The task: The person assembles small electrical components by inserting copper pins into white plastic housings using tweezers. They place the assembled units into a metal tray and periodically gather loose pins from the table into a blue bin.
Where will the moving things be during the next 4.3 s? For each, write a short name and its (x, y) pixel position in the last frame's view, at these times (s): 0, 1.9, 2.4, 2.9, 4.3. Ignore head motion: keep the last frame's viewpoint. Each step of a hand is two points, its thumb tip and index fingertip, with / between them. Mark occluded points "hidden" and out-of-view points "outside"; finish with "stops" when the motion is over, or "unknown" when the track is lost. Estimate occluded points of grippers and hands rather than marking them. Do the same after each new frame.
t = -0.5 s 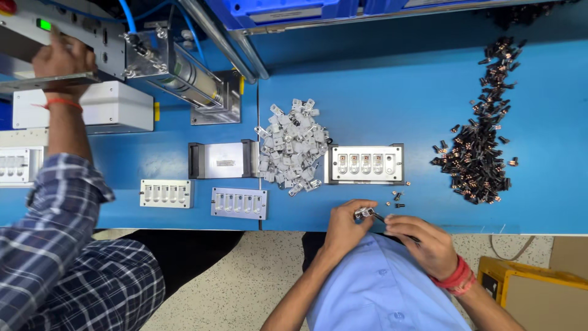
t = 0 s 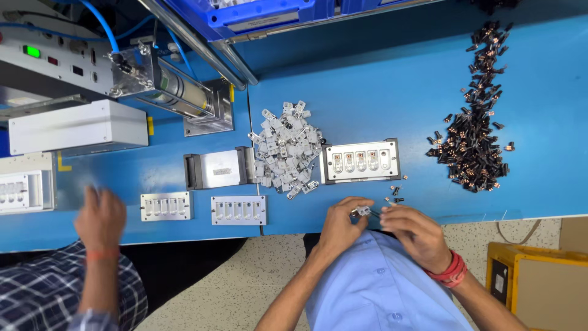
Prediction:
metal tray filled with assembled units: (362, 161) (213, 166) stops
empty five-slot metal tray: (239, 210) (239, 210) (239, 209) (367, 176) (356, 163)
thin black tweezers: (376, 214) hidden hidden hidden (412, 168)
left hand: (364, 217)/(371, 201) (205, 168)/(211, 163) (244, 222)/(244, 190) (356, 199)/(360, 157) (309, 189)/(304, 179)

